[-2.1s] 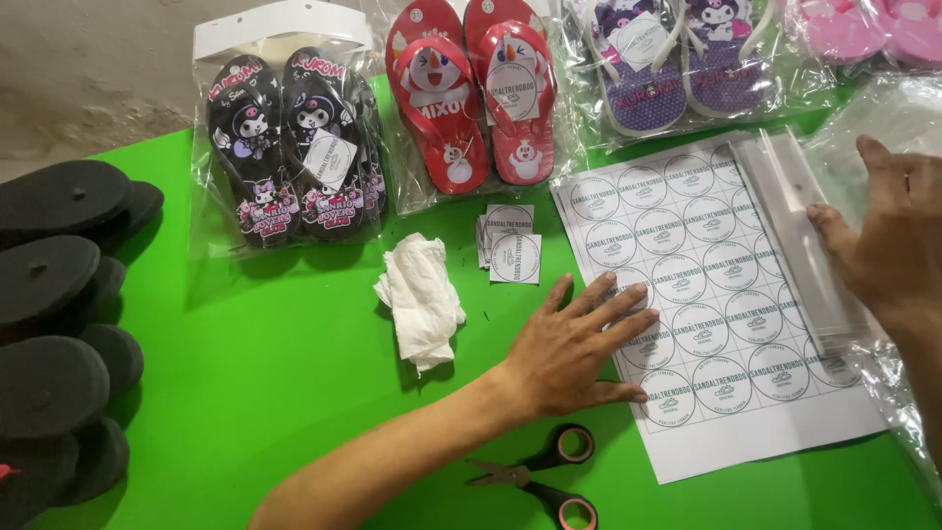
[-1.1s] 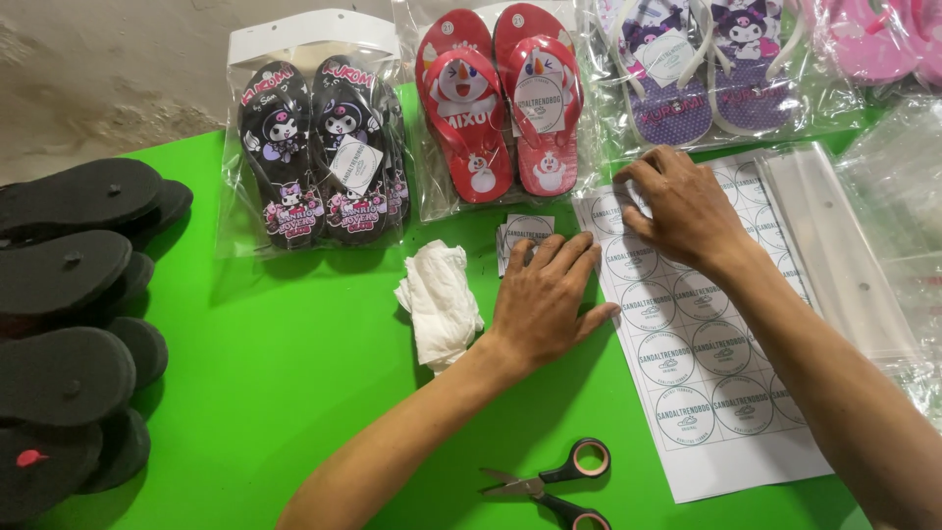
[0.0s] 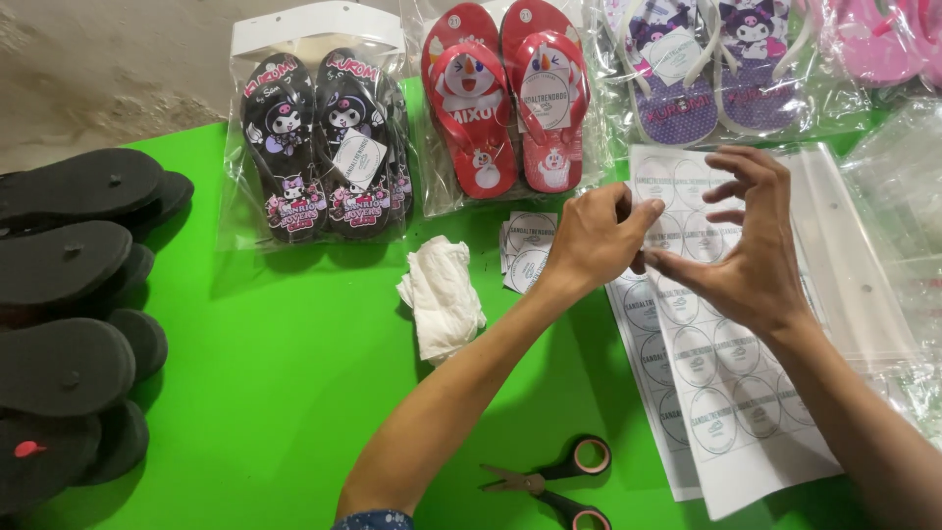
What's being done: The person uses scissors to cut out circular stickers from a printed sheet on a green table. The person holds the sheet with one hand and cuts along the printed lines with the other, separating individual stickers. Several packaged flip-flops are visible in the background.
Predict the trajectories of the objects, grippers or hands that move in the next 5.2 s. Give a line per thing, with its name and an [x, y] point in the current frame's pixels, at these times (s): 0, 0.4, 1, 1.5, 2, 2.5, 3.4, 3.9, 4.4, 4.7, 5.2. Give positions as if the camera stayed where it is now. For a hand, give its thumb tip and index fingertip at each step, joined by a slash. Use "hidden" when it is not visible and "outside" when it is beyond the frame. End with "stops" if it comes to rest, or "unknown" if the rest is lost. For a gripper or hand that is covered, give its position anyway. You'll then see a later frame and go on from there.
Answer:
printed sticker sheet: [736, 327] [736, 323] [666, 329] [207, 232] [243, 307] [207, 277] [316, 239] [311, 242] [310, 241] [274, 251] [349, 315]
black-handled scissors: [539, 481] [539, 481] [539, 481] [539, 481] [539, 481] [539, 481] [539, 481] [539, 481] [555, 472] [567, 463] [540, 405]
crumpled white tissue: [443, 299] [443, 299] [443, 299] [443, 299] [443, 299] [453, 327] [647, 297] [554, 261] stops
left hand: [657, 200]/[631, 230] [681, 266]/[642, 277] [595, 294]/[589, 338] [202, 316]/[193, 284] [258, 383]/[257, 417] [290, 357]/[309, 338] [384, 342]/[419, 381] [381, 348]/[421, 384] [388, 348]/[413, 391] [368, 348]/[405, 367] [411, 412]/[409, 452]
right hand: [645, 262]/[710, 160] [717, 220]/[708, 221] [729, 195]/[723, 174] [552, 298]/[546, 238] [532, 297]/[523, 254] [440, 361]/[419, 305] [628, 344]/[645, 258] [550, 331]/[542, 273] [603, 509]/[560, 445] [605, 506]/[559, 444] [531, 465]/[512, 415]

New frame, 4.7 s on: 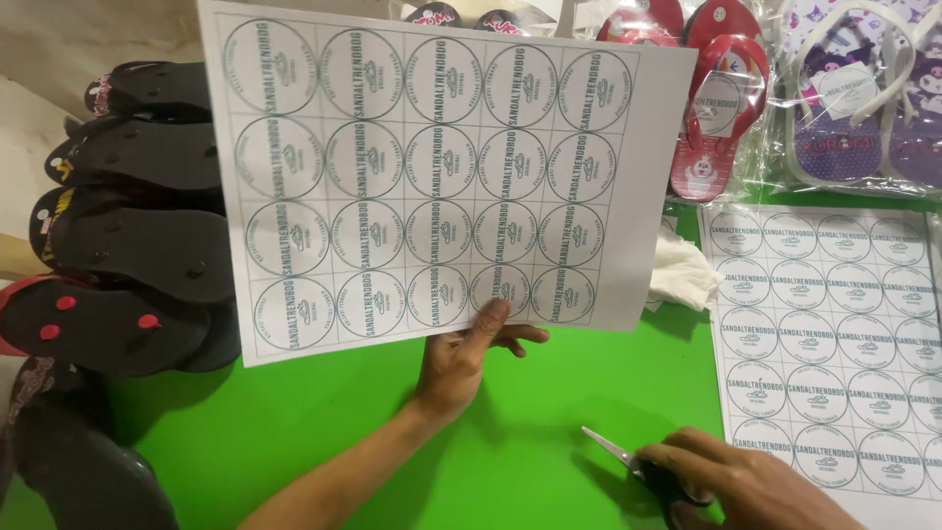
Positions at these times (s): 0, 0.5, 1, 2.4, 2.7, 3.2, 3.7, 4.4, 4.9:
printed sticker sheet: [453, 191] [489, 272] [522, 272] [496, 212] [454, 236] [441, 246] [445, 260] stops
black-handled scissors: [642, 470] [667, 405] [663, 395] [737, 300] [679, 371] [646, 387] stops
left hand: [503, 308]/[529, 336] [526, 380]/[515, 418] [554, 335]/[575, 401] [501, 309]/[543, 369] [491, 326]/[508, 354] [502, 335]/[527, 364] [508, 353]/[543, 382] [514, 350]/[545, 383] [516, 352]/[544, 380]
right hand: [676, 521]/[637, 449] [645, 460]/[633, 408] [645, 438]/[643, 390] [678, 319]/[704, 297] [639, 412]/[640, 357] [614, 426]/[604, 371] [614, 425]/[607, 362] stops

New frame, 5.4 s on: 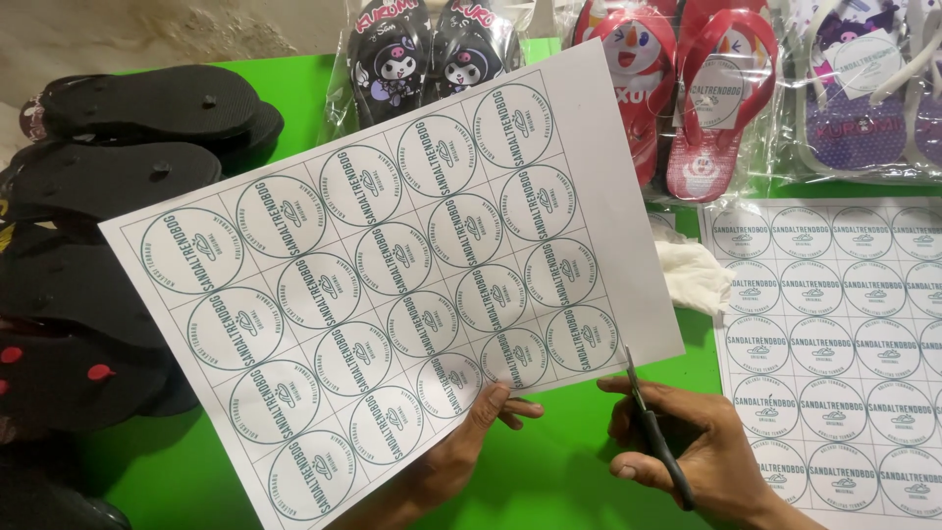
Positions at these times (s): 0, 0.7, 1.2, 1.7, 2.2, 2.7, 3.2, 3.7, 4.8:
printed sticker sheet: [419, 280] [424, 283] [427, 277] [427, 286] [434, 282] [443, 297] [436, 293] [444, 303] [456, 314]
left hand: [500, 390]/[533, 410] [500, 384]/[529, 410] [505, 380]/[529, 399] [508, 386]/[533, 400] [506, 379]/[531, 400] [509, 390]/[531, 430] [510, 388]/[532, 434] [520, 391]/[535, 438] [528, 407]/[541, 449]
right hand: [610, 467]/[604, 398] [604, 454]/[614, 426] [609, 455]/[610, 388] [608, 455]/[621, 428] [608, 452]/[630, 440] [612, 458]/[629, 432] [611, 449]/[631, 437] [616, 454]/[623, 403] [618, 449]/[627, 405]

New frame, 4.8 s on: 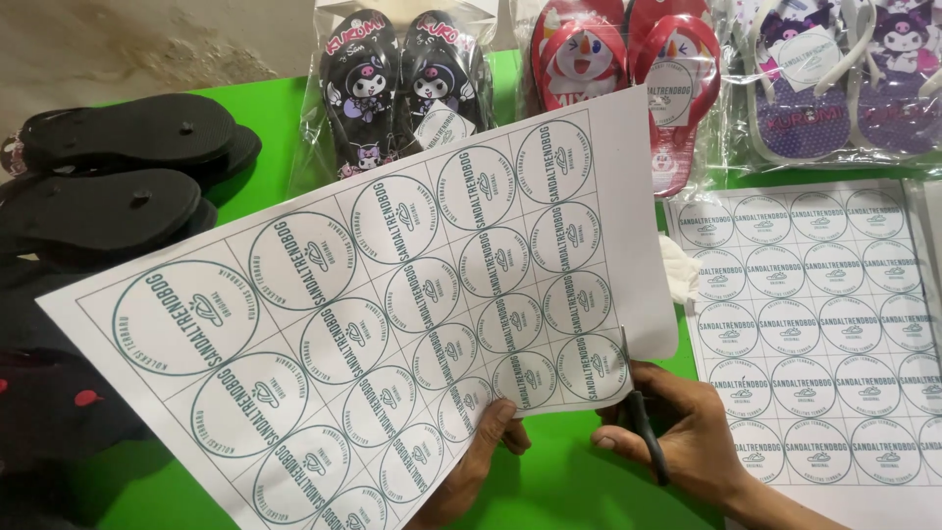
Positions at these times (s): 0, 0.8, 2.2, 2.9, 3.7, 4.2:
printed sticker sheet: [434, 318] [443, 324] [455, 336] [454, 332] [463, 352] [466, 351]
black-handled scissors: [637, 403] [642, 402] [645, 397] [643, 393] [647, 392] [651, 387]
left hand: [507, 402]/[523, 443] [517, 407]/[521, 448] [522, 416]/[528, 462] [519, 415]/[525, 461] [529, 432]/[530, 480] [526, 428]/[531, 473]
right hand: [595, 437]/[603, 395] [598, 431]/[604, 386] [602, 431]/[610, 377] [599, 424]/[610, 373] [603, 423]/[613, 374] [607, 419]/[621, 371]

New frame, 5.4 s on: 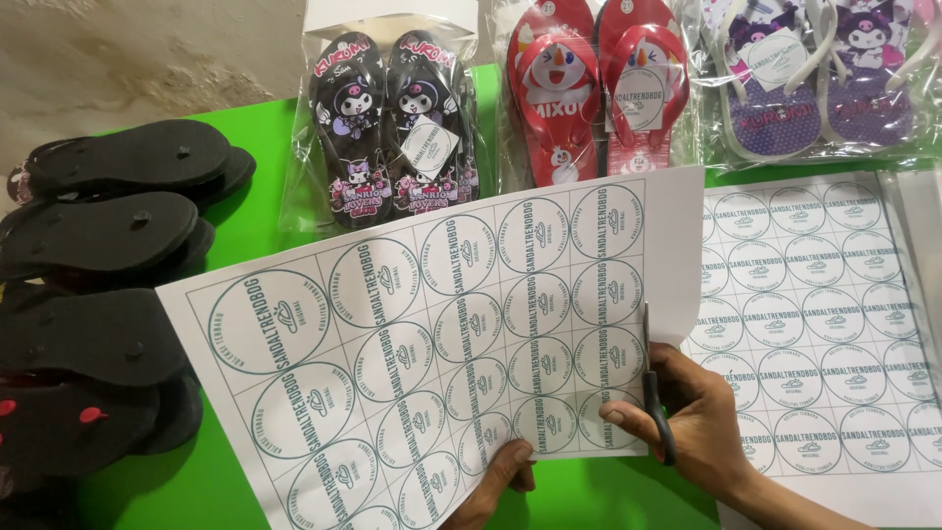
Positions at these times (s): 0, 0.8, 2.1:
printed sticker sheet: [474, 361] [473, 363] [494, 374]

